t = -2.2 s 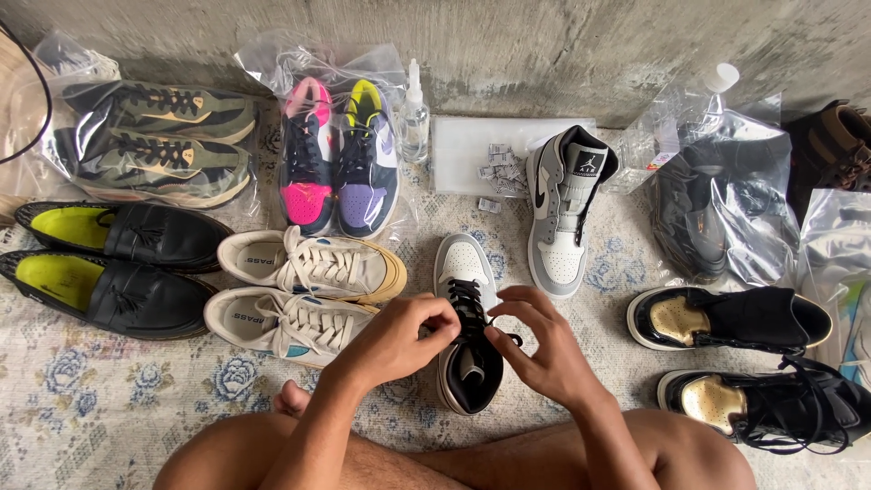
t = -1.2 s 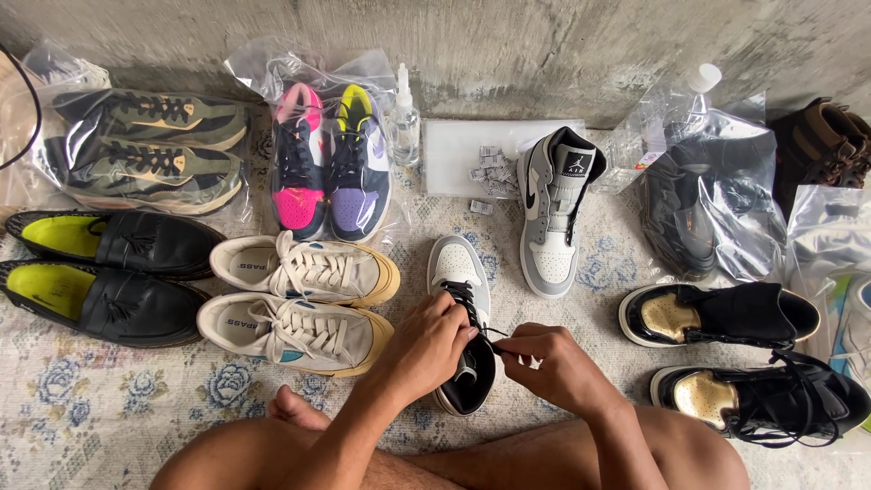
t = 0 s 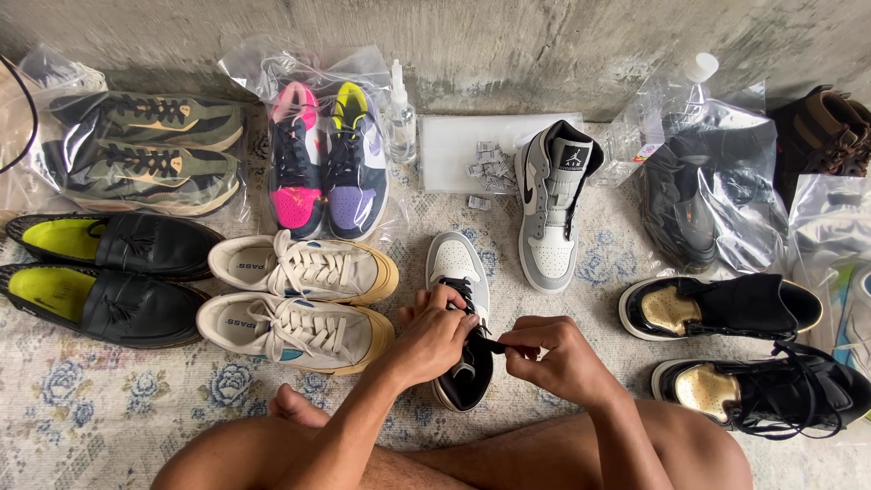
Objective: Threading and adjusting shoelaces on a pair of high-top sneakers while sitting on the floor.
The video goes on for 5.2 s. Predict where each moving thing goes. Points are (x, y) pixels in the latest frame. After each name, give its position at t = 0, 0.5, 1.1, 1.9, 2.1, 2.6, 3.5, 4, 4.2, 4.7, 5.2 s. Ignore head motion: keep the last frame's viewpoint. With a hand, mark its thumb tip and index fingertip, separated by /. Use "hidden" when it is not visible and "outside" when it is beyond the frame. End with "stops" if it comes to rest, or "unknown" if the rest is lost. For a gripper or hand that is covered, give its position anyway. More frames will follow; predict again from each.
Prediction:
grey and white high-top sneaker with black laces: (459, 320) (458, 321) (459, 320) (459, 320) (458, 320) (452, 332) (449, 333) (447, 347) (456, 344) (459, 344) (457, 336)
left hand: (472, 322)/(459, 336) (475, 329)/(459, 345) (479, 326)/(462, 340) (431, 347)/(441, 336) (429, 338)/(429, 336) (420, 343)/(428, 341) (420, 295)/(429, 288) (446, 381)/(439, 369) (463, 386)/(444, 373) (450, 374)/(442, 381) (441, 374)/(439, 372)
right hand: (512, 359)/(493, 347) (514, 358)/(496, 346) (513, 354)/(498, 343) (513, 330)/(502, 327) (509, 345)/(496, 341) (496, 334)/(484, 332) (436, 409)/(474, 365) (468, 397)/(479, 373) (476, 387)/(479, 387) (470, 383)/(474, 371) (478, 371)/(490, 367)

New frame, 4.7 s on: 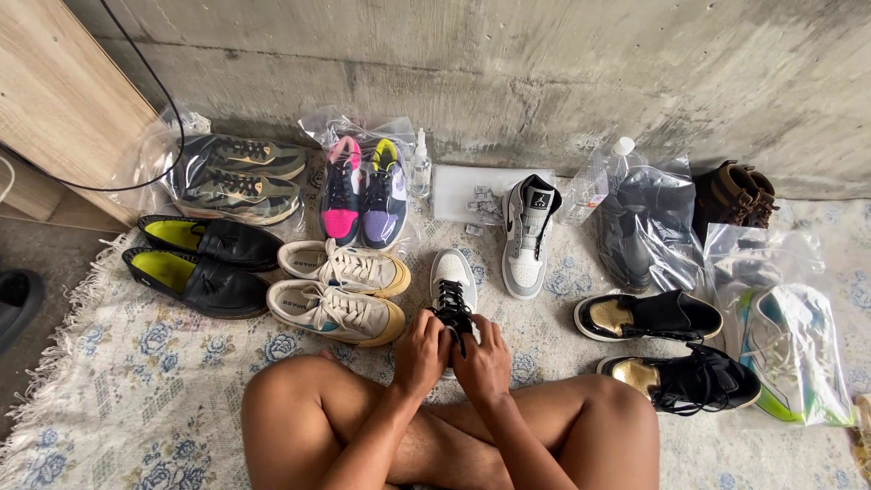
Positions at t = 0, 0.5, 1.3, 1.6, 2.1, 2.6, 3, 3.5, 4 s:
grey and white high-top sneaker with black laces: (453, 310) (452, 306) (450, 301) (451, 304) (453, 304) (453, 308) (449, 308) (452, 308) (474, 316)
left hand: (446, 329)/(441, 332) (440, 330)/(439, 327) (439, 329)/(429, 322) (440, 330)/(430, 327) (444, 335)/(434, 327) (445, 340)/(435, 329) (427, 335)/(429, 323) (408, 315)/(417, 329) (464, 339)/(463, 293)
right hand: (459, 336)/(462, 330) (465, 331)/(473, 329) (447, 353)/(464, 343) (430, 373)/(455, 335) (437, 368)/(445, 338) (434, 368)/(453, 332) (446, 364)/(445, 348) (459, 372)/(452, 332) (510, 343)/(516, 317)

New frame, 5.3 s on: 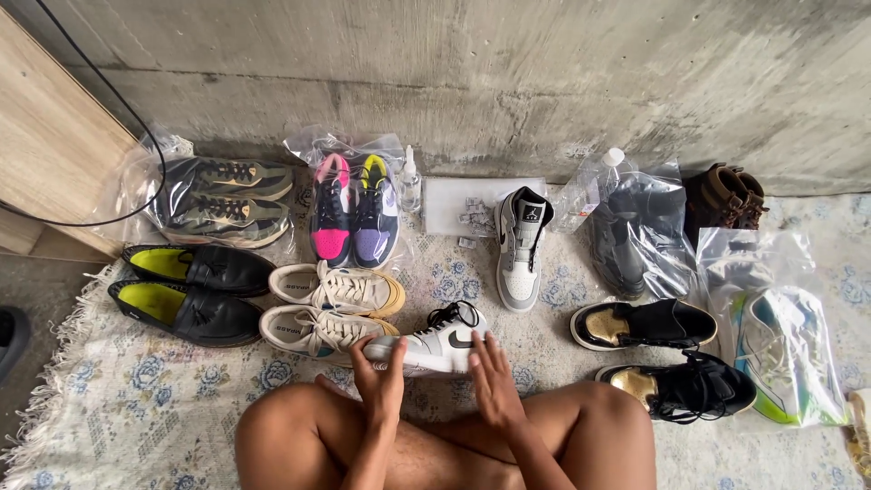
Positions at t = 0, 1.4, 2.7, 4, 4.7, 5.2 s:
grey and white high-top sneaker with black laces: (433, 346) (498, 349) (457, 358) (469, 367) (470, 324) (465, 324)
left hand: (404, 343)/(379, 335) (455, 349)/(448, 323) (459, 367)/(462, 353) (423, 334)/(467, 295) (460, 352)/(472, 297) (458, 341)/(456, 336)
right hand: (472, 358)/(475, 328) (541, 359)/(556, 342) (468, 419)/(473, 367) (497, 354)/(495, 304) (484, 356)/(490, 290) (464, 370)/(472, 343)

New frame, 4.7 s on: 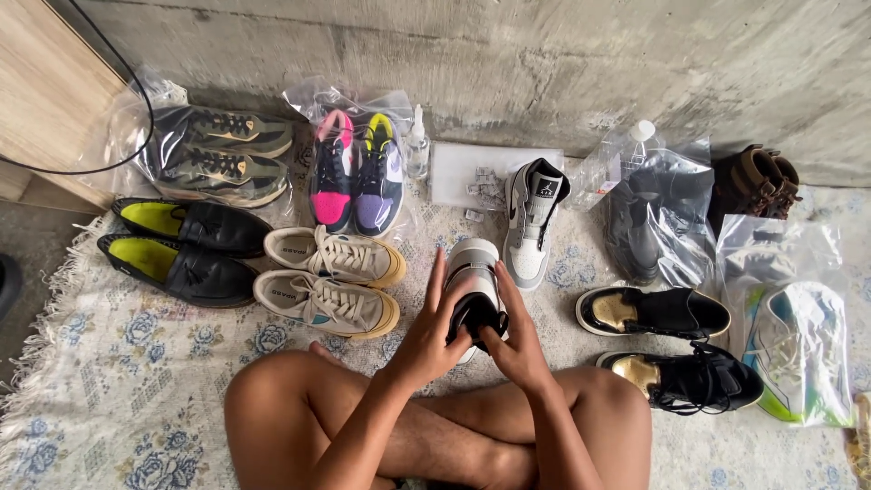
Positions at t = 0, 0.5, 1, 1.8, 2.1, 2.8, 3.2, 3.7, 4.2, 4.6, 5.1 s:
grey and white high-top sneaker with black laces: (474, 299) (468, 299) (467, 296) (480, 295) (480, 296) (464, 314) (466, 316) (466, 322) (459, 409) (468, 415) (462, 416)
left hand: (462, 328)/(478, 272) (460, 316)/(458, 311) (453, 302)/(458, 300) (454, 302)/(467, 299) (473, 308)/(469, 314) (453, 311)/(460, 308) (453, 327)/(452, 322) (457, 306)/(457, 300) (454, 342)/(450, 342) (459, 352)/(448, 348) (458, 361)/(450, 358)
right hand: (486, 333)/(496, 265) (465, 347)/(474, 320) (489, 315)/(490, 320) (491, 316)/(496, 318) (499, 316)/(506, 322) (482, 327)/(496, 310) (486, 329)/(501, 324) (490, 319)/(498, 304) (487, 359)/(489, 345) (486, 361)/(490, 353) (480, 367)/(485, 359)

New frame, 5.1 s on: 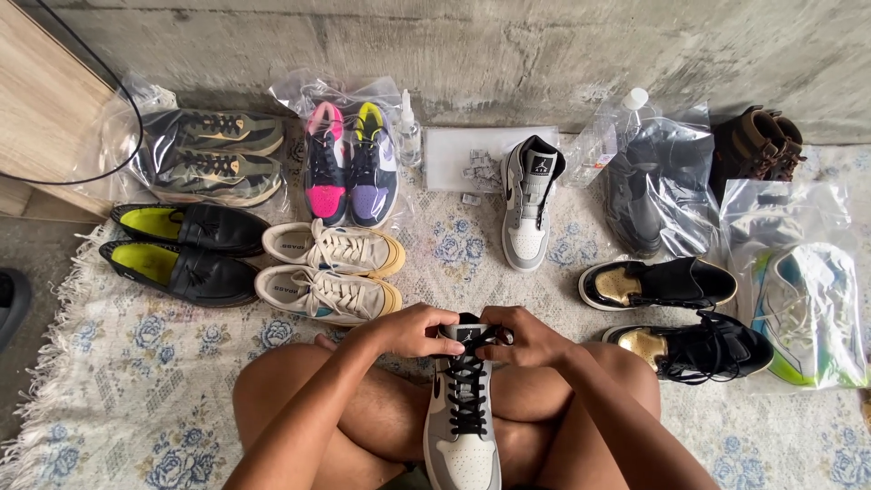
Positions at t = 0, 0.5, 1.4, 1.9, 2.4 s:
grey and white high-top sneaker with black laces: (463, 404) (458, 398) (458, 398) (471, 373) (484, 326)
left hand: (456, 350)/(449, 347) (453, 329)/(440, 334) (450, 336)/(441, 332) (426, 321)/(416, 320) (424, 315)/(414, 326)
right hand: (479, 355)/(484, 347) (465, 335)/(471, 333) (467, 339)/(473, 334) (544, 346)/(519, 314) (473, 370)/(512, 319)

